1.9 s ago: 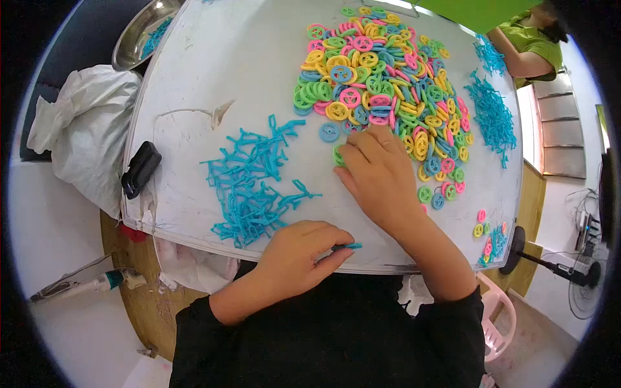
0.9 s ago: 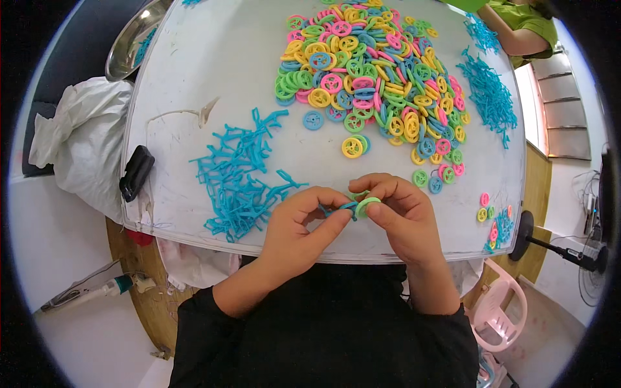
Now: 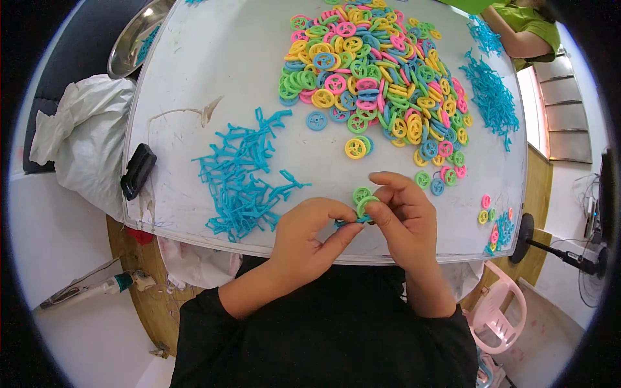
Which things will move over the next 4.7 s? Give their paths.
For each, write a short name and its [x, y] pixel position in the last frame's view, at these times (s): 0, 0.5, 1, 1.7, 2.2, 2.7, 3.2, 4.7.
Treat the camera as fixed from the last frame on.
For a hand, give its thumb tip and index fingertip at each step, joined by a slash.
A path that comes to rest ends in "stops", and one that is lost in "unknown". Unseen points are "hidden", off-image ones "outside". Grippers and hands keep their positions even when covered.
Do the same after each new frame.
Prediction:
blue plastic toy bike frame: [351, 222] [345, 221] [346, 225] [347, 219] [349, 250] [341, 228] [344, 217] [342, 226]
green plastic wheel: [368, 207] [365, 212] [365, 220] [365, 200] [344, 266] [331, 253] hidden hidden
green plastic wheel: [362, 196] [362, 196] [362, 196] [362, 196] [362, 196] [362, 196] [366, 221] [360, 224]
left hand: [351, 228]/[349, 219] [350, 224]/[343, 217] [350, 232]/[345, 225] [337, 204]/[341, 197] [349, 264]/[353, 235] [340, 243]/[342, 225] [342, 228]/[346, 210] [346, 237]/[342, 211]
right hand: [368, 208]/[366, 189] [363, 228]/[367, 198] [370, 232]/[365, 207] [356, 244]/[350, 237] [360, 255]/[359, 245] [374, 204]/[374, 180] [369, 222]/[370, 214] [363, 236]/[353, 207]

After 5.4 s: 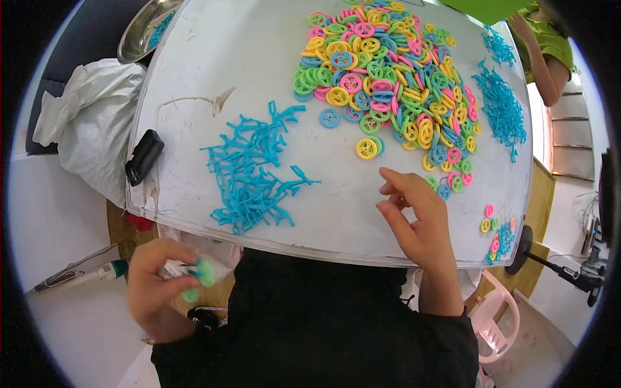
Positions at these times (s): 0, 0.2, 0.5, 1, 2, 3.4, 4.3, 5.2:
green plastic wheel: [205, 274] [181, 253] hidden hidden hidden hidden hidden hidden
blue plastic toy bike frame: [303, 178] [303, 178] [294, 174] [339, 256] hidden [357, 219] [349, 220] [338, 226]
yellow plastic wheel: [366, 148] [366, 148] [366, 148] [366, 148] [366, 148] [369, 202] [365, 210] [351, 200]
left hand: [204, 282]/[197, 260] [182, 261]/[176, 250] [221, 257]/[218, 245] [341, 255]/[342, 229] [348, 240]/[352, 228] [349, 218]/[346, 203] [347, 223]/[344, 213] [338, 207]/[333, 200]
right hand: [385, 209]/[382, 178] [349, 202]/[342, 175] [302, 180]/[302, 162] [360, 266]/[355, 260] [363, 225]/[360, 218] [366, 202]/[366, 200] [361, 227]/[360, 192] [355, 252]/[347, 244]

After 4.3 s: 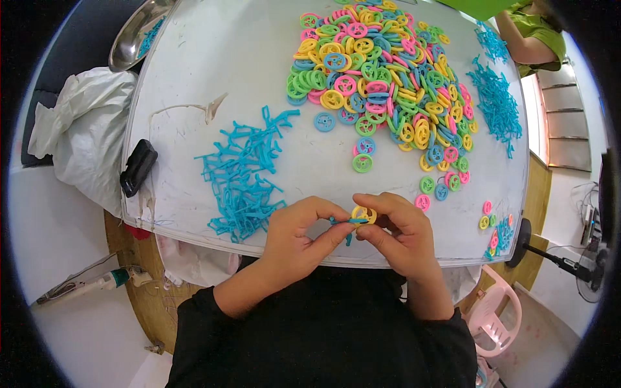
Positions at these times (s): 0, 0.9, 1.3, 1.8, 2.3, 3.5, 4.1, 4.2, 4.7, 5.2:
blue plastic toy bike frame: [347, 225] [337, 232] [351, 238] [343, 218] [345, 213] [351, 217] [349, 224] [351, 227] [348, 228] [306, 260]
yellow plastic wheel: [364, 215] [349, 206] [355, 261] [336, 247] [336, 243] [347, 248] [341, 251] [341, 252] [340, 253] hidden
yellow plastic wheel: hidden hidden hidden [417, 135] [410, 190] [374, 214] [372, 221] [370, 223] [367, 228] [315, 255]
left hand: [346, 229]/[342, 218] [336, 213]/[331, 206] [357, 242]/[362, 214] [340, 227]/[345, 215] [344, 226]/[347, 212] [353, 232]/[355, 217] [353, 239]/[349, 202] [354, 239]/[352, 203] [349, 239]/[342, 211] [296, 272]/[298, 250]
right hand: [360, 232]/[358, 197] [355, 257]/[347, 250] [362, 251]/[366, 231] [424, 144]/[425, 121] [407, 195]/[405, 185] [371, 215]/[374, 209] [369, 235]/[366, 198] [372, 238]/[364, 205] [369, 238]/[357, 213] [330, 265]/[316, 218]

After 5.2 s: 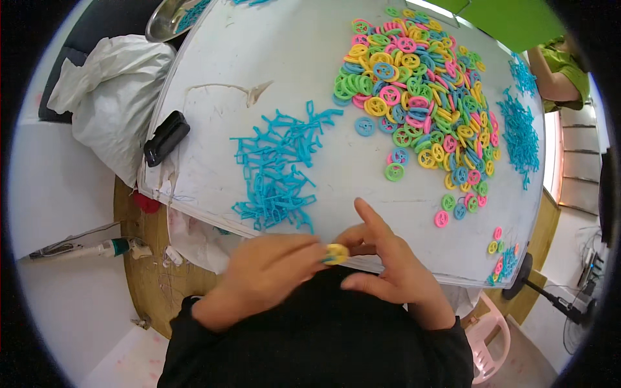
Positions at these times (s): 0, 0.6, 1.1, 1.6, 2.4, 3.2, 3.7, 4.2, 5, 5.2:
blue plastic toy bike frame: hidden hidden hidden [296, 209] [384, 209] [386, 219] [379, 224] [375, 223] [369, 220] [370, 219]
green plastic wheel: [394, 172] [394, 172] [394, 172] [388, 175] [405, 213] [399, 220] [397, 222] [396, 221] [387, 231] [386, 231]
left hand: [314, 268]/[321, 246] [240, 278]/[244, 260] [286, 211]/[293, 200] [297, 213]/[296, 202] [375, 222]/[387, 204] [374, 230]/[383, 219] [376, 234]/[375, 220] [381, 239]/[386, 215] [361, 218]/[364, 207] [361, 214]/[365, 202]
right hand: [348, 265]/[344, 217] [367, 234]/[365, 208] [385, 233]/[383, 211] [392, 189]/[393, 167] [406, 211]/[401, 206] [400, 216]/[398, 199] [389, 239]/[393, 205] [401, 223]/[389, 207] [417, 159]/[420, 147] [423, 162]/[427, 153]

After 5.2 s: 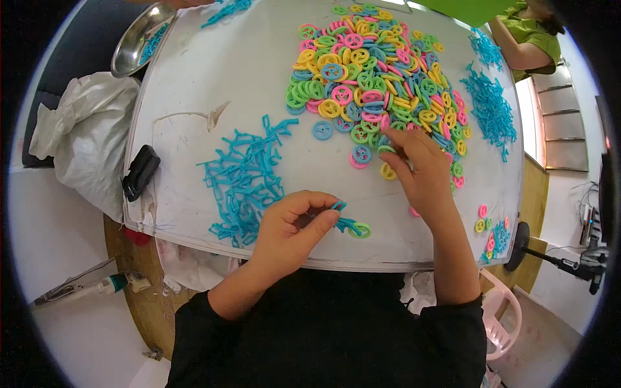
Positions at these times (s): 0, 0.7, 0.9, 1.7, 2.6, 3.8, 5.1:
blue plastic toy bike frame: [343, 220] [353, 222] [356, 222] [356, 227] [180, 283] hidden hidden
green plastic wheel: [359, 230] [369, 234] [361, 231] [349, 238] [178, 293] hidden hidden
green plastic wheel: [386, 149] [367, 211] [365, 211] [363, 220] [190, 276] hidden hidden
blue plastic toy bike frame: hidden hidden hidden hidden hidden [245, 140] [341, 237]
left hand: [333, 217]/[336, 204] [345, 223]/[346, 210] [347, 225]/[349, 213] [342, 230]/[341, 221] [183, 271]/[179, 266] [242, 153]/[237, 155] [338, 234]/[339, 224]
right hand: [390, 155]/[392, 146] [364, 206]/[363, 202] [362, 207]/[361, 204] [360, 235]/[361, 200] [369, 223]/[362, 197] [377, 226]/[374, 204] [407, 195]/[410, 182]

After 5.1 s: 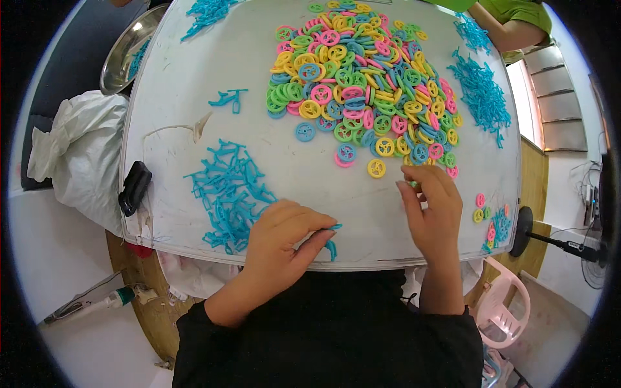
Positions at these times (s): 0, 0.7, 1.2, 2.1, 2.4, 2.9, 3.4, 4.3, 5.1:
blue plastic toy bike frame: [331, 239] [334, 247] [348, 236] [342, 239] [342, 242] [345, 234] [331, 238] [344, 228] [344, 228]
yellow plastic wheel: [376, 168] [368, 192] [358, 215] [358, 221] [355, 223] [358, 222] [346, 212] [335, 253] [332, 253]
yellow plastic wheel: [385, 146] [385, 146] [385, 146] [385, 146] [385, 146] [385, 146] [385, 146] [385, 146] [379, 188]
left hand: [328, 236]/[328, 226] [332, 243]/[335, 234] [338, 224]/[343, 216] [338, 233]/[335, 226] [337, 234]/[334, 226] [343, 231]/[342, 224] [327, 219]/[322, 217] [341, 239]/[344, 224] [339, 239]/[341, 223]
right hand: [398, 191]/[400, 177] [377, 193]/[375, 177] [360, 213]/[354, 210] [355, 234]/[351, 201] [352, 239]/[347, 206] [356, 234]/[348, 208] [351, 257]/[339, 246] [414, 165]/[406, 144] [400, 184]/[399, 171]

